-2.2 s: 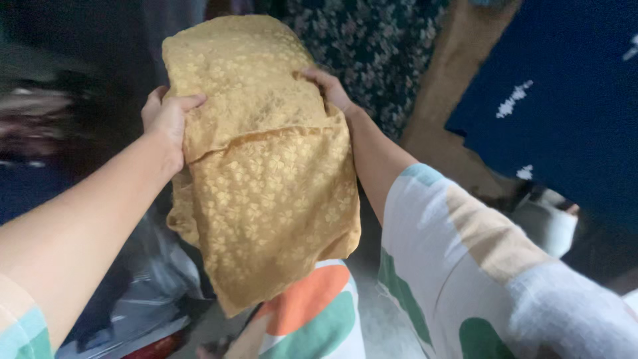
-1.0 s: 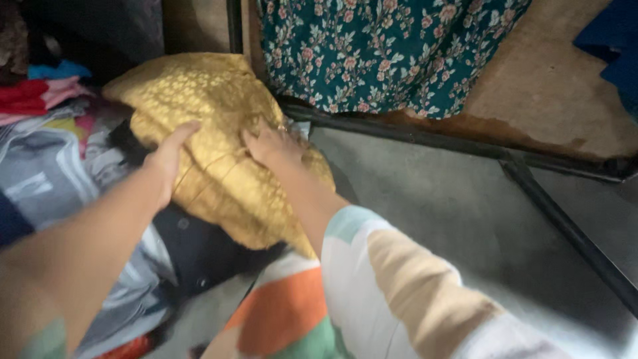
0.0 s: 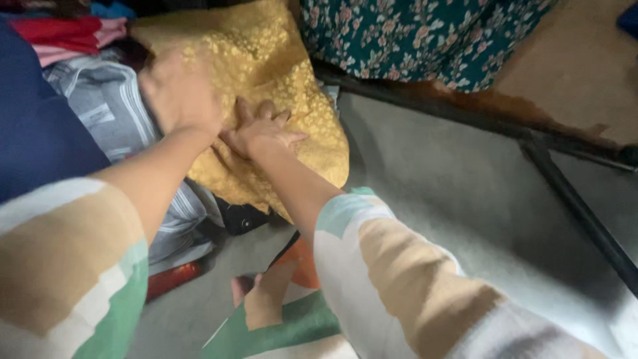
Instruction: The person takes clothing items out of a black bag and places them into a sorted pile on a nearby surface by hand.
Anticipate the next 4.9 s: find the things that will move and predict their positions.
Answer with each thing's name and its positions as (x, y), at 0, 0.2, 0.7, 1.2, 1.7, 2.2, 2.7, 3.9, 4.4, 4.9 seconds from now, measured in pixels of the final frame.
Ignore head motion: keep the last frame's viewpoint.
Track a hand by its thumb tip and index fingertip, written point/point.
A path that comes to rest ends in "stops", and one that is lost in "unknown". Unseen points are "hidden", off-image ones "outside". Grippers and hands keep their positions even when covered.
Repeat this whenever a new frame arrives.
golden yellow patterned cloth: (249, 105) (252, 109) (248, 110) (243, 95) (244, 78) (244, 78) (244, 78) hidden hidden hidden
left hand: (215, 97)/(200, 59) (247, 112)/(226, 83) (243, 121)/(232, 100) (233, 143)/(233, 121) (173, 159)/(185, 139) unknown
right hand: (219, 127)/(244, 101) (227, 141)/(245, 105) (228, 149)/(243, 108) (227, 161)/(242, 117) (183, 130)/(198, 67) unknown

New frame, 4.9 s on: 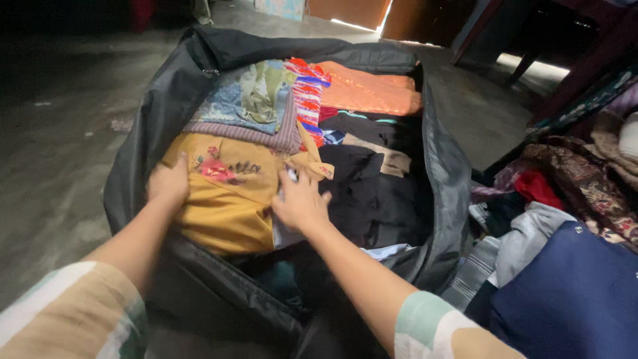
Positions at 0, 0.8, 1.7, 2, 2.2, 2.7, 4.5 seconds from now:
pink striped garment: (244, 134) (244, 134) (244, 134) (260, 121) (257, 124) (254, 133) (490, 173)
blue, white and green patchwork cloth: (247, 97) (247, 97) (247, 97) (272, 88) (272, 87) (273, 94) (561, 56)
left hand: (183, 152)/(159, 162) (200, 151)/(166, 167) (238, 153)/(236, 145) (264, 124)/(253, 87) (260, 128)/(253, 94) (243, 122)/(246, 107) (435, 78)/(428, 65)
right hand: (272, 195)/(282, 167) (213, 211)/(221, 171) (247, 173)/(246, 165) (269, 133)/(264, 113) (266, 119)/(274, 119) (256, 135)/(265, 111) (603, 92)/(581, 64)

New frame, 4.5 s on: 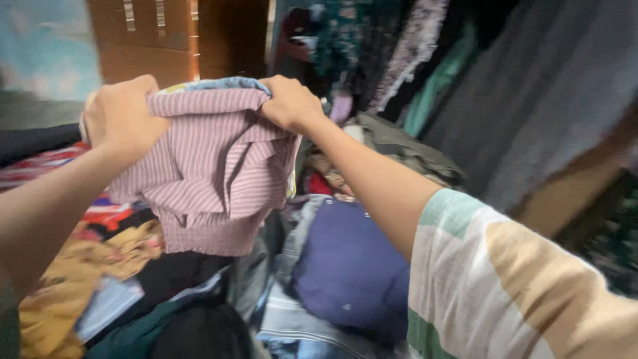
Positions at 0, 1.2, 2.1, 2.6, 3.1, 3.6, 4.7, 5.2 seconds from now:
pink striped garment: (211, 168) (495, 182) (420, 295) (408, 292) stops
blue, white and green patchwork cloth: (214, 86) (560, 132) (447, 258) (438, 254) (442, 265) (430, 252) (436, 260) (436, 260)
left hand: (164, 113)/(154, 104) (409, 130)/(417, 113) (425, 195)/(415, 178) (398, 218)/(392, 186) (399, 220)/(375, 213) (371, 216)/(369, 189) (388, 243)/(388, 220) (389, 276)/(393, 247)
right hand: (261, 103)/(250, 89) (544, 155)/(546, 123) (440, 209)/(440, 199) (401, 225)/(419, 201) (410, 236)/(428, 212) (417, 219)/(411, 201) (396, 244)/(399, 222) (398, 279)/(405, 251)

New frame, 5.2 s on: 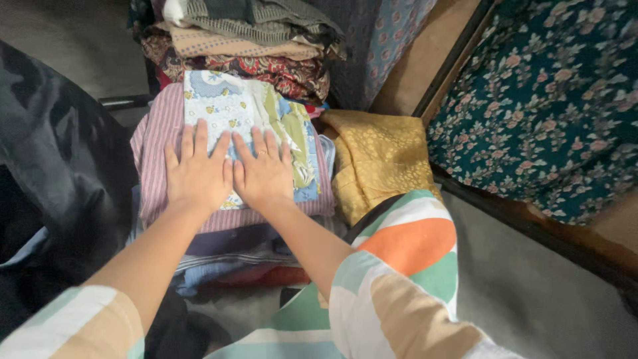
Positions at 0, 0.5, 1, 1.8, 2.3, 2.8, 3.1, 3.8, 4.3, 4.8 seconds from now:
blue, white and green patchwork cloth: (244, 130) (243, 130) (266, 90) (223, 189) (214, 178) (228, 157) (239, 163) (239, 156) stops
left hand: (229, 165)/(226, 133) (223, 163)/(195, 148) (259, 61)/(274, 34) (197, 133)/(183, 114) (189, 107)/(165, 101) (175, 84)/(135, 63) (228, 117)/(219, 92) (233, 120)/(231, 97) (233, 120)/(230, 96) (234, 130)/(226, 95)
right hand: (237, 165)/(237, 134) (237, 181)/(236, 144) (265, 92)/(281, 46) (223, 159)/(232, 129) (240, 169)/(249, 134) (286, 85)/(286, 62) (236, 114)/(242, 97) (240, 118)/(246, 95) (241, 118)/(248, 95) (243, 125)/(247, 99)

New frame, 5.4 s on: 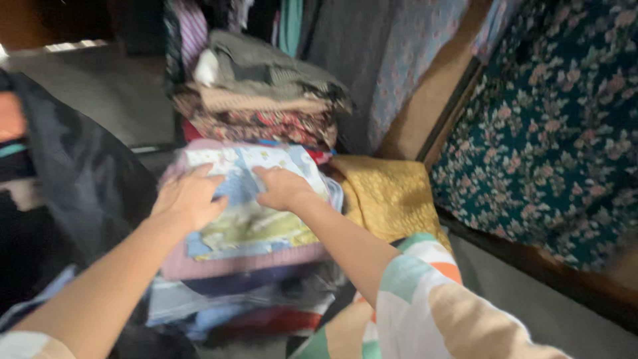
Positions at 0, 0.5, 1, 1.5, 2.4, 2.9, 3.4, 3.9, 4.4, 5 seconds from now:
left hand: (226, 203)/(222, 177) (15, 223)/outside outside outside outside outside outside outside outside outside
right hand: (257, 198)/(253, 169) (25, 257)/(11, 238) outside outside outside outside outside outside outside outside

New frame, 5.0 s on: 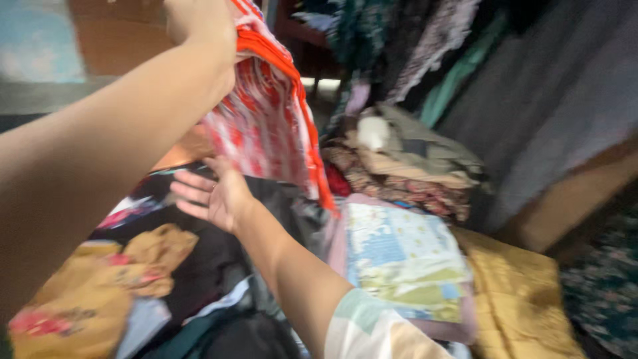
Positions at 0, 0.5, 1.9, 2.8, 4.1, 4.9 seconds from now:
red and white striped top with blue trim: (267, 110) (434, 139) (402, 208) (377, 260) stops
left hand: outside/(196, 5) (374, 116)/(375, 109) (366, 195)/(370, 174) (372, 212)/(363, 193) (367, 209)/(356, 194) (367, 210)/(357, 193)
right hand: (224, 159)/(210, 162) (523, 164)/(490, 142) (482, 228)/(490, 219) (380, 218)/(392, 199) stops

